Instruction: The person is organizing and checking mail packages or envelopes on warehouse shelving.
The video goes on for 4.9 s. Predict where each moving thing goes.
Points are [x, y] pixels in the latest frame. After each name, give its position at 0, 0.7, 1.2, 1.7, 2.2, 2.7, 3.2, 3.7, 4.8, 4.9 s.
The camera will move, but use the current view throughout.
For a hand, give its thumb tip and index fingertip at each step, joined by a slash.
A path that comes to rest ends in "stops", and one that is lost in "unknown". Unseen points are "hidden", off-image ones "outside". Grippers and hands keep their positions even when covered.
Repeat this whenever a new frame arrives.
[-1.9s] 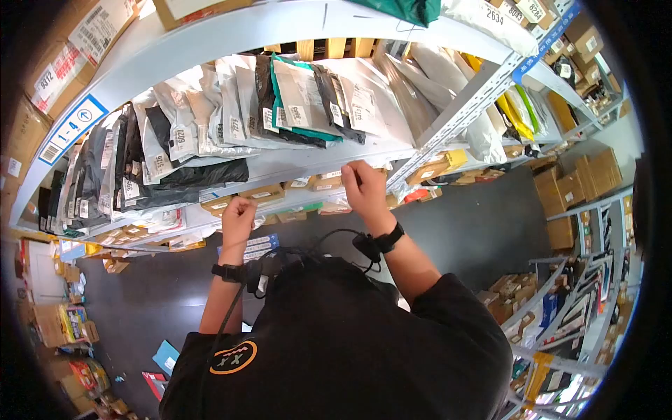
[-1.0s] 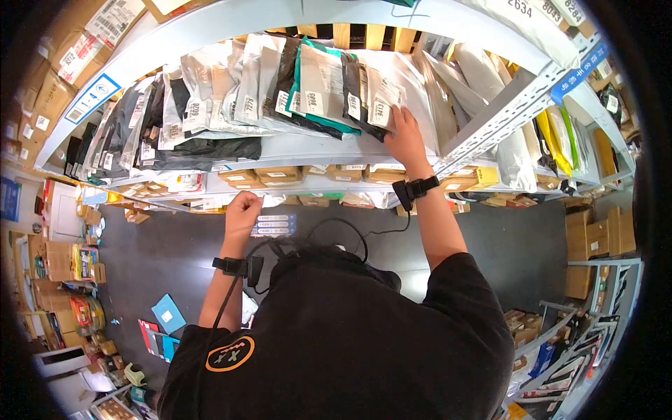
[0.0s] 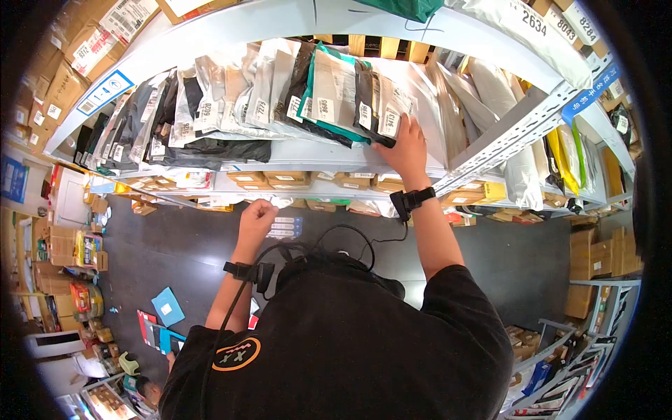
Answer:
pinkish white mailer: [393, 108] [393, 107] [393, 106] [392, 102] [396, 103] [396, 101] [427, 101] [417, 103] [428, 105] [428, 105]
narrow black mailer: [364, 100] [364, 100] [364, 100] [364, 100] [364, 100] [364, 100] [404, 101] [396, 101] [409, 100] [409, 100]
beige mailer 8908: [334, 90] [334, 90] [334, 90] [334, 90] [336, 89] [343, 88] [380, 98] [355, 98] [382, 99] [382, 100]
left hand: [275, 208]/[274, 211] [277, 208]/[275, 213] [277, 208]/[274, 212] [286, 170]/[279, 152] [343, 127]/[339, 118] [344, 99]/[347, 94] [392, 113]/[395, 107] [381, 125]/[378, 113] [414, 128]/[407, 118] [412, 127]/[406, 118]
right hand: [378, 145]/[405, 115] [383, 138]/[405, 114] [384, 141]/[400, 111] [373, 137]/[388, 104] [379, 138]/[392, 102] [377, 138]/[392, 100] [416, 141]/[430, 106] [422, 141]/[421, 110] [430, 141]/[411, 121] [430, 142]/[411, 123]

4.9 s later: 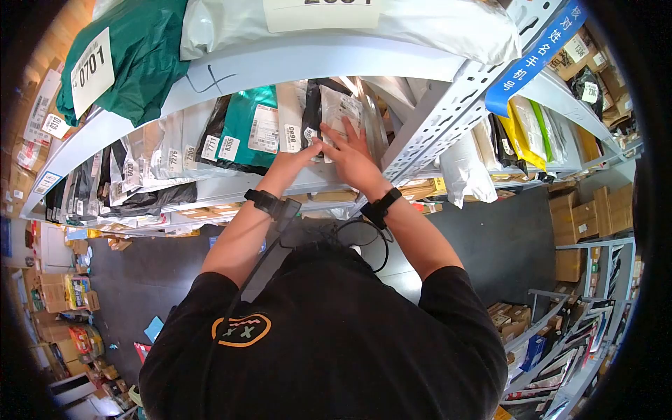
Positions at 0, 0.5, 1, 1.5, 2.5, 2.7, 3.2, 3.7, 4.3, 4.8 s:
beige mailer 8908: [291, 118] [288, 115] [299, 115] [294, 112] [302, 109] [301, 110] [293, 114] stops
teal mailer 8355: [250, 128] [250, 128] [250, 128] [250, 128] [250, 128] [250, 128] [265, 127] [276, 120] stops
left hand: [316, 146]/[313, 134] [302, 134]/[300, 126] [302, 131]/[294, 98] [310, 137]/[309, 131] [318, 137]/[318, 134] [319, 147]/[319, 135] [259, 160]/[249, 156] [279, 138]/[275, 137] [288, 134]/[292, 125] [292, 146]/[300, 136]
right hand: [342, 155]/[316, 140] [343, 154]/[329, 120] [348, 157]/[327, 133] [337, 165]/[338, 127] [320, 166]/[326, 124] [323, 161]/[327, 124] [325, 161]/[326, 123] [324, 162]/[327, 124] [325, 162]/[326, 123] [307, 157]/[310, 121]

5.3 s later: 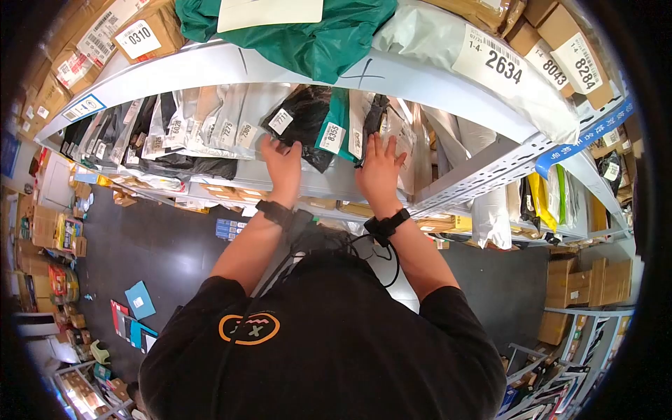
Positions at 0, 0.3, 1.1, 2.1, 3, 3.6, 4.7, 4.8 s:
pinkish white mailer: [397, 136] [397, 136] [397, 146] [394, 152] stops
narrow black mailer: [374, 120] [374, 120] [368, 116] [368, 117] [362, 122] [359, 130] stops
beige mailer 8908: [357, 124] [357, 124] [346, 112] [349, 108] [338, 112] [332, 106] stops
teal mailer 8355: [336, 126] [336, 126] [331, 127] [336, 127] [320, 122] [317, 99] [331, 87] [333, 87]
black mailer 7711: [298, 121] [308, 118] [307, 122] [310, 118] [294, 120] [281, 113] [290, 113] [292, 112]
gray mailer 7280: [257, 118] [257, 118] [257, 118] [265, 120] [284, 114] [283, 111] [297, 110] [297, 111]
left hand: [298, 143]/[274, 136] [313, 133]/[309, 132] [315, 136]/[331, 128] [275, 153]/[252, 136] [285, 134]/[289, 120] [287, 134]/[289, 123] [266, 133]/[263, 125] [266, 132]/[263, 127]
right hand: [365, 165]/[373, 137] [362, 167]/[373, 138] [339, 166]/[350, 127] [350, 153]/[356, 149] [341, 155]/[340, 132] [315, 148]/[317, 114] [320, 146]/[326, 112] [320, 146]/[325, 112]

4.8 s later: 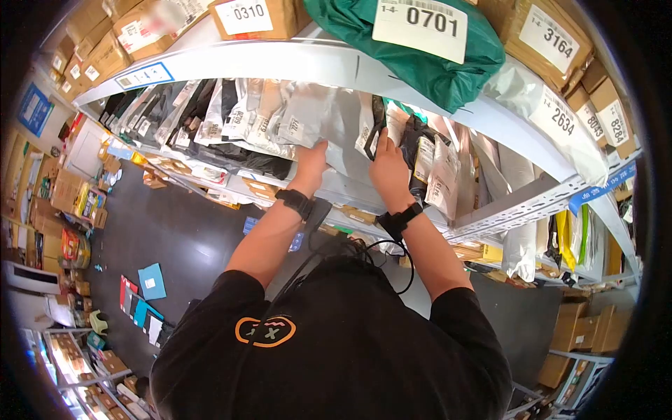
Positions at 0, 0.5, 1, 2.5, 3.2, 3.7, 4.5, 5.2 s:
beige mailer 8908: [397, 123] [394, 126] [397, 122] [391, 128] [385, 131] stops
teal mailer 8355: [397, 106] [395, 109] [395, 109] [379, 118] [378, 115] [373, 117] stops
black mailer 7711: [377, 125] [376, 126] [378, 126] [366, 118] [368, 114] [368, 115] [369, 113] [373, 108]
gray mailer 7280: [365, 124] [364, 125] [367, 124] [353, 119] [355, 116] [357, 116] [357, 114] [365, 107]
gray mailer 7275: [311, 117] [314, 121] [320, 120] [337, 120] [341, 120] [337, 119] [337, 119] [344, 118]
light gray mailer 6464: [279, 115] [279, 115] [279, 115] [279, 115] [279, 115] [279, 115] [295, 110] [324, 105]
left hand: [327, 138]/[324, 133] [326, 158]/[323, 160] [343, 143]/[342, 143] [341, 155]/[345, 133] [368, 151]/[361, 130] [327, 166]/[316, 153] [319, 133]/[311, 117] [342, 136]/[344, 128]
right hand: [377, 160]/[387, 129] [377, 163]/[388, 131] [381, 158]/[391, 130] [364, 161]/[365, 126] [355, 164]/[363, 127] [364, 154]/[370, 131] [365, 152]/[370, 131] [370, 155]/[370, 116]

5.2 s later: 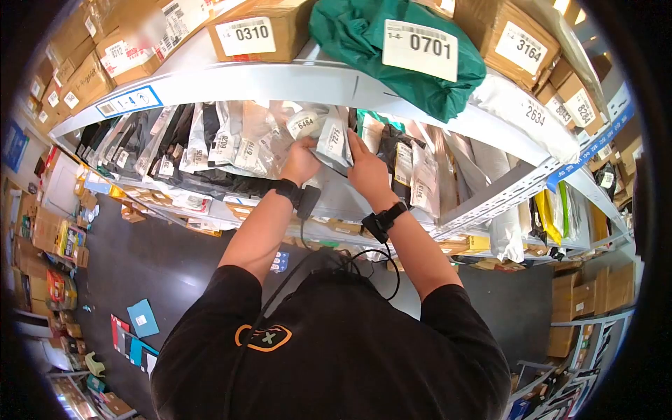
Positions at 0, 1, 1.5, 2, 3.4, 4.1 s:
black mailer 7711: [353, 122] [340, 134] stops
gray mailer 7280: [345, 122] [325, 122] stops
gray mailer 7275: [334, 134] [304, 134] [300, 142] [302, 139] [301, 139] [301, 131]
light gray mailer 6464: [308, 123] [291, 128] [283, 138] [285, 137] [286, 141] [288, 143]
beige mailer 6110: [257, 139] [257, 139] [257, 139] [253, 139] [273, 130] [272, 132]
left hand: [324, 152]/[326, 144] [311, 170]/[310, 147] [280, 161]/[291, 164] [270, 172]/[275, 173] [288, 153]/[289, 141] [291, 168]/[295, 155]
right hand: [354, 167]/[352, 130] [316, 177]/[316, 141] [317, 183]/[311, 146] [321, 177]/[316, 145] [318, 179]/[305, 144] [304, 181]/[305, 143]

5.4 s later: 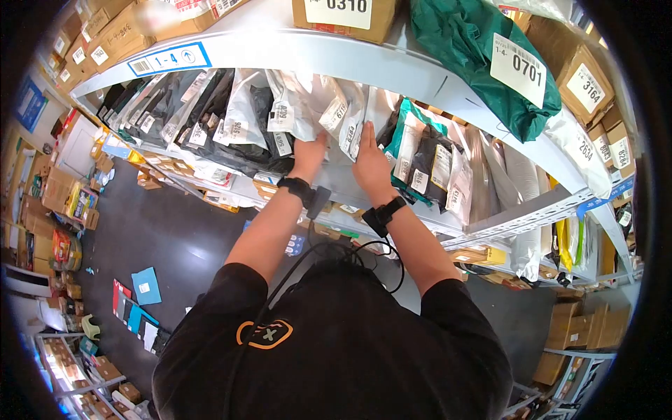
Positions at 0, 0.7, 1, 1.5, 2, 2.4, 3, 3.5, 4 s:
gray mailer 7280: [379, 111] [375, 112] [373, 111] [375, 112] [397, 115] [385, 116] [386, 114] [386, 112] [377, 114]
gray mailer 7275: [360, 118] [352, 113] [351, 112] [353, 111] [379, 122] [364, 113] [367, 112] [367, 111] [352, 111]
light gray mailer 6464: [353, 124] [343, 123] [342, 121] [341, 124] [368, 127] [349, 127] [358, 121] [361, 118] [334, 124]
white mailer 6020: [291, 108] [304, 101] [310, 100] [295, 106] [327, 107] [321, 108] [325, 103] [328, 101] [297, 114]
small black mailer: [269, 122] [279, 116] [281, 108] [302, 107] [319, 106] [320, 108] [294, 111] [295, 112] [249, 108]
left hand: [326, 136]/[319, 125] [334, 132]/[335, 120] [335, 141]/[340, 127] [328, 133]/[324, 119] [341, 136]/[341, 123] [348, 140]/[347, 124] [337, 146]/[338, 130] [324, 126]/[317, 125] [289, 118]/[297, 116]
right hand: [362, 158]/[371, 124] [344, 163]/[354, 126] [330, 160]/[356, 122] [346, 159]/[356, 123] [379, 153]/[389, 119] [361, 163]/[358, 123] [357, 163]/[369, 127] [360, 161]/[372, 126] [345, 166]/[344, 127]

